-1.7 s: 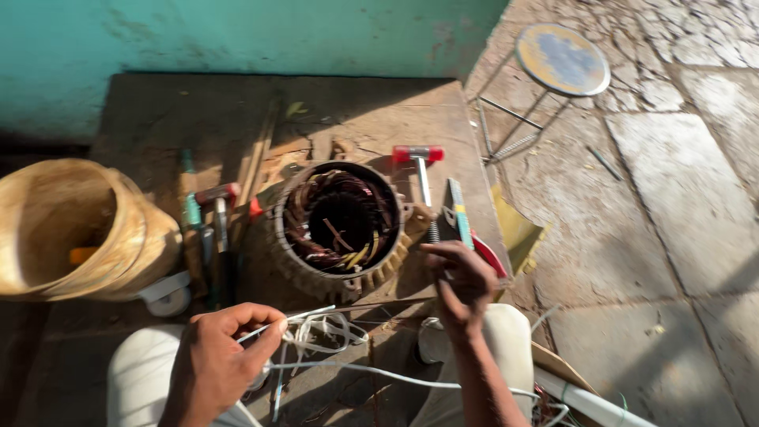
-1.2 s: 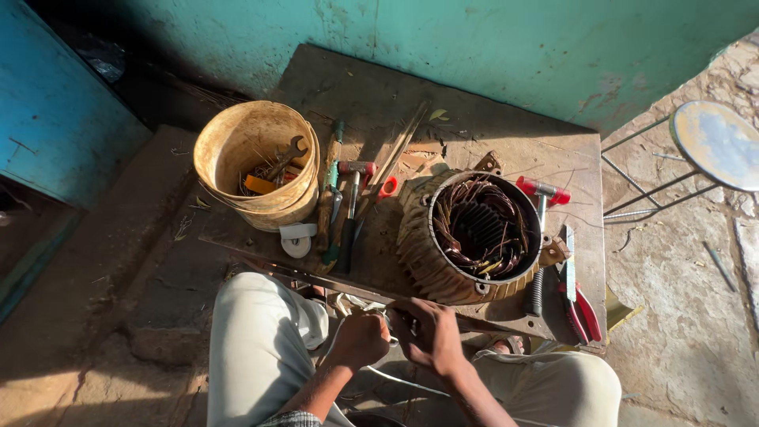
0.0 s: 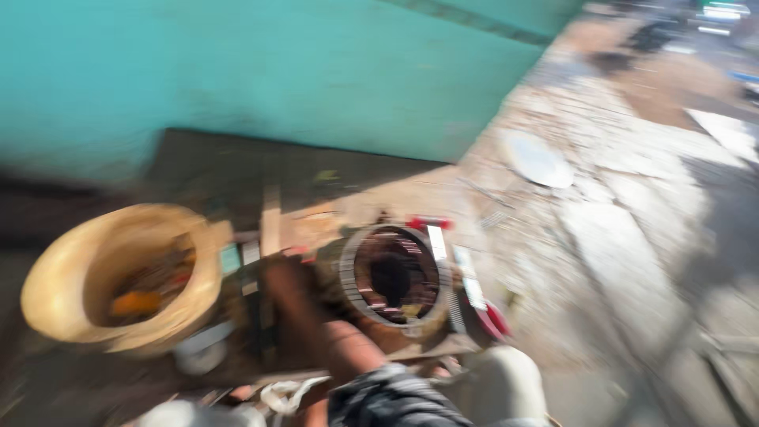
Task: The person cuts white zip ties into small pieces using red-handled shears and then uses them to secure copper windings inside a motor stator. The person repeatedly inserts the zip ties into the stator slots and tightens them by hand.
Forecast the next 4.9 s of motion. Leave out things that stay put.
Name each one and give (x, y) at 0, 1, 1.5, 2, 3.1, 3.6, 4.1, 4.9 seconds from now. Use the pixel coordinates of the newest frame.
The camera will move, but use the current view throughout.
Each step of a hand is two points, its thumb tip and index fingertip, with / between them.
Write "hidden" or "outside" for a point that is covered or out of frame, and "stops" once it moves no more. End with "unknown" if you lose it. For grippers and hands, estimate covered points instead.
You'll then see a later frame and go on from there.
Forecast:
red-handled scissors: (296, 253) (312, 211) (320, 190) (326, 387) (335, 398) (315, 386) (316, 382) (341, 363)
long white sleeving strip: hidden (499, 418) outside (299, 357) (308, 362) (288, 357) (286, 355) (315, 413)
left hand: (360, 376)/(356, 373) (365, 345)/(362, 345) (351, 408)/(350, 410) (293, 369)/(293, 368) (296, 375)/(276, 351) (280, 367)/(283, 372) (279, 365)/(281, 369) (304, 412)/(307, 401)
right hand: (261, 268)/(266, 265) (274, 252)/(277, 254) (278, 209)/(279, 209) outside/(333, 417) (346, 422)/(344, 419) (316, 396)/(333, 413) (316, 389)/(329, 408) (324, 384)/(326, 383)

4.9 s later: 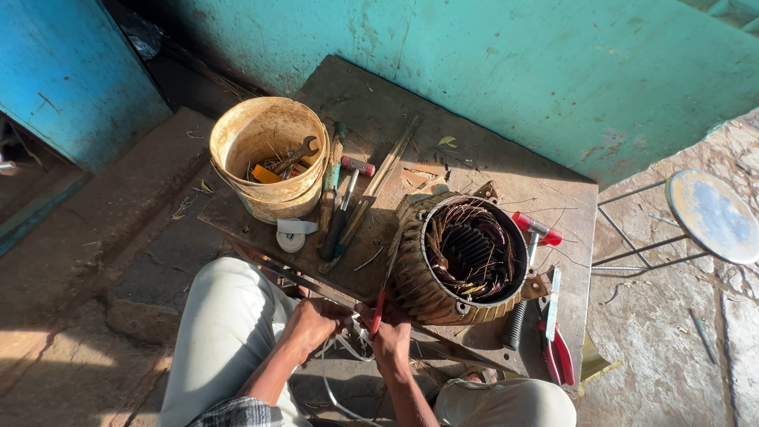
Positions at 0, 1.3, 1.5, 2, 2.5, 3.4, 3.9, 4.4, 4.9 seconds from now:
red-handled scissors: (382, 297) (377, 288) (378, 287) (408, 333) (493, 340) outside outside (631, 387) (459, 324)
long white sleeving strip: (344, 326) (353, 271) (355, 269) (380, 305) (439, 342) outside (436, 359) (207, 342) (421, 340)
left hand: (336, 321)/(342, 315) (349, 269)/(346, 271) (349, 276)/(349, 275) (353, 343)/(350, 326) (412, 355)/(410, 346) (299, 335)/(297, 326) (140, 248)/(149, 251) unknown
right hand: (361, 306)/(363, 307) (360, 297)/(364, 309) (363, 301)/(365, 308) (380, 334)/(390, 318) (454, 347)/(455, 341) outside outside (625, 405)/(614, 377) (429, 337)/(427, 336)

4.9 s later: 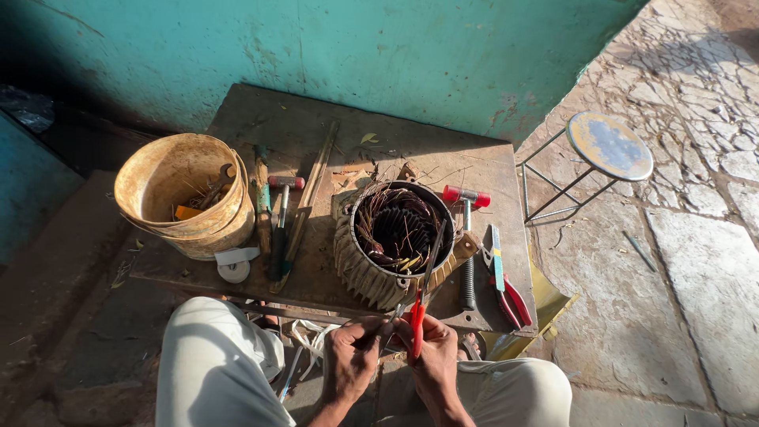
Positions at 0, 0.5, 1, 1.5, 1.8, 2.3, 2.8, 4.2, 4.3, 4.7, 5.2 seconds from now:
red-handled scissors: (421, 300) (416, 300) (419, 297) (419, 298) (415, 299) (444, 291) (456, 286) (323, 335) (323, 332) (324, 333) (321, 320)
long white sleeving strip: (389, 326) (373, 356) (374, 358) (377, 358) (378, 355) (402, 330) (404, 321) (287, 270) (304, 279) (313, 289) (312, 276)
left hand: (381, 332)/(387, 328) (378, 336)/(383, 330) (372, 335)/(390, 333) (381, 335)/(393, 333) (379, 335)/(391, 335) (374, 348)/(395, 339) (386, 333)/(390, 336) (274, 288)/(280, 289) (285, 296)/(290, 296) (295, 305)/(297, 305) (292, 293)/(284, 297)
right hand: (396, 322)/(396, 321) (400, 322)/(397, 323) (402, 320)/(400, 323) (402, 320)/(400, 321) (400, 323)/(397, 322) (421, 310)/(421, 312) (433, 304)/(432, 302) (321, 359)/(324, 357) (319, 355)/(328, 361) (321, 358)/(333, 361) (326, 351)/(329, 349)

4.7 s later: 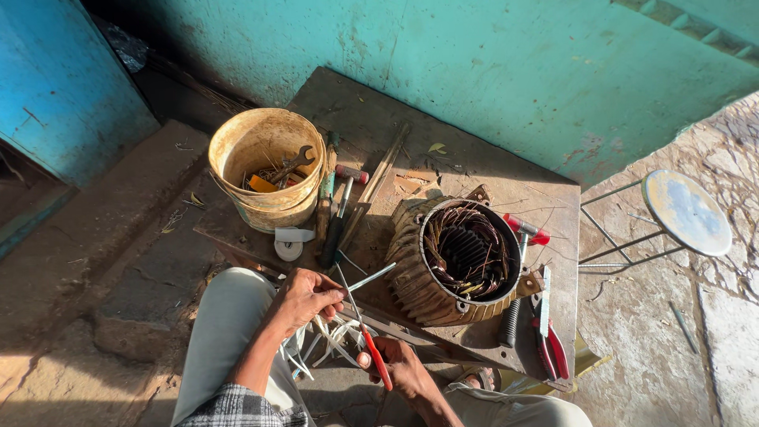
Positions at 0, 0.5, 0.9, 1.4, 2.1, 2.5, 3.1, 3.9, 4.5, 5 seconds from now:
red-handled scissors: (363, 330) (363, 316) (362, 298) (368, 292) (370, 298) (392, 292) (401, 297) (414, 304) stops
long white sleeving strip: (361, 283) (360, 270) (351, 262) (331, 279) (334, 278) (330, 274) (351, 286) (385, 305) (384, 320) (384, 322)
left hand: (341, 294)/(341, 294) (339, 282)/(329, 283) (343, 263)/(343, 265) (352, 255)/(352, 259) (353, 260)/(360, 260) (350, 246)/(358, 247) (391, 239)/(395, 242) (383, 285)/(385, 283) (389, 296)/(394, 293) (393, 296)/(395, 296)
right hand: (358, 354)/(364, 358) (363, 348)/(364, 346) (357, 308)/(358, 315) (371, 301)/(370, 318) (376, 313)/(384, 337) (381, 313)/(385, 310) (411, 335)/(418, 324) (392, 319)/(393, 310) (392, 325)/(393, 315) (392, 327)/(393, 318)

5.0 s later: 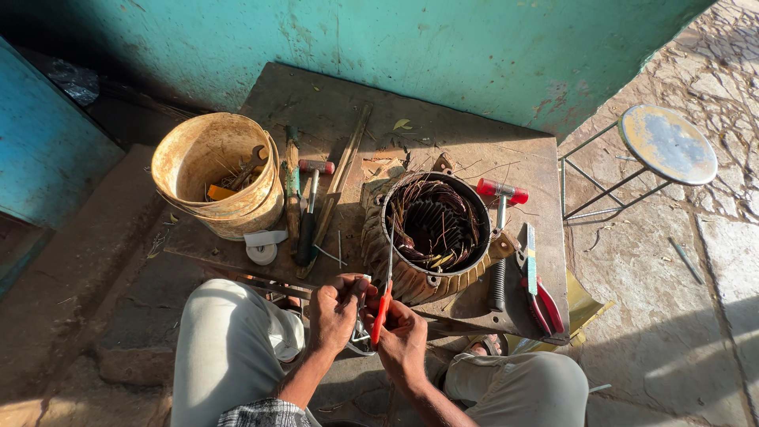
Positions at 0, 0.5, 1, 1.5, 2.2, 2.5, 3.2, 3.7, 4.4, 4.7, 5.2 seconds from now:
red-handled scissors: (388, 289) (406, 289) (401, 297) (423, 293) (409, 329) (377, 323) (358, 347) stops
long white sleeving strip: (359, 311) (351, 328) (354, 328) (350, 302) (340, 294) (328, 263) (334, 300) (348, 304) (344, 303) (344, 304) (353, 309)
left hand: (364, 283)/(368, 282) (364, 322)/(375, 312) (377, 324)/(372, 306) (352, 317)/(364, 313) (337, 304)/(355, 299) (316, 297)/(327, 310) (313, 315)/(321, 315) (317, 319)/(330, 311) (319, 323)/(331, 318) (318, 322)/(333, 315) (323, 326)/(333, 325)
right hand: (367, 314)/(368, 304) (386, 320)/(385, 305) (382, 330)/(382, 315) (389, 319)/(393, 310) (371, 344)/(378, 336) (372, 357)/(369, 344) (364, 372)/(370, 374) (362, 379)/(371, 379) (370, 366)/(377, 346) (366, 372)/(375, 367) (364, 371)/(373, 370)

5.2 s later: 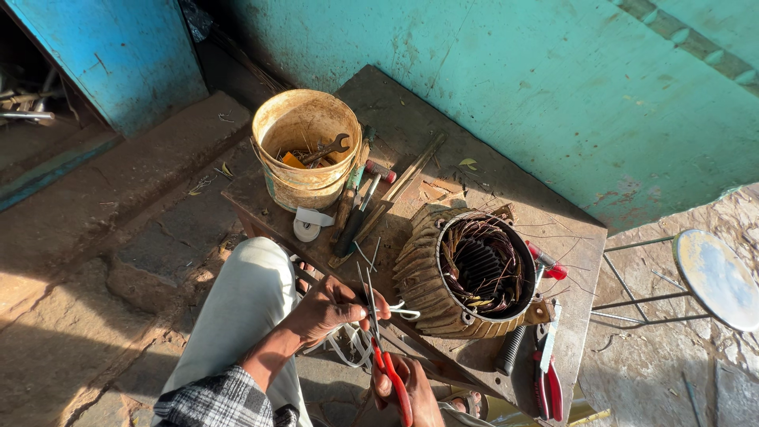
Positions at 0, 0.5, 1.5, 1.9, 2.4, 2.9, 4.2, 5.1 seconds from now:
red-handled scissors: (378, 348) (378, 346) (393, 339) (435, 335) (445, 326) (433, 325) (473, 349) (424, 345)
long white sleeving strip: (394, 310) (397, 316) (352, 333) (408, 332) (419, 321) (404, 329) (425, 332) (390, 252)
bunch of short white sleeving pieces: hidden hidden (330, 332) (371, 246) stops
left hand: (362, 314)/(369, 317) (365, 319)/(374, 324) (363, 321)/(363, 330) (378, 234)/(373, 241) (392, 273)/(399, 270) (406, 335)/(410, 334) (396, 342)/(400, 340) (375, 286)/(380, 298)
right hand: (377, 372)/(379, 376) (393, 357)/(378, 368) (380, 362)/(384, 355) (409, 351)/(414, 343) (413, 336)/(413, 332) (404, 339)/(402, 334) (437, 348)/(437, 336) (400, 372)/(399, 349)

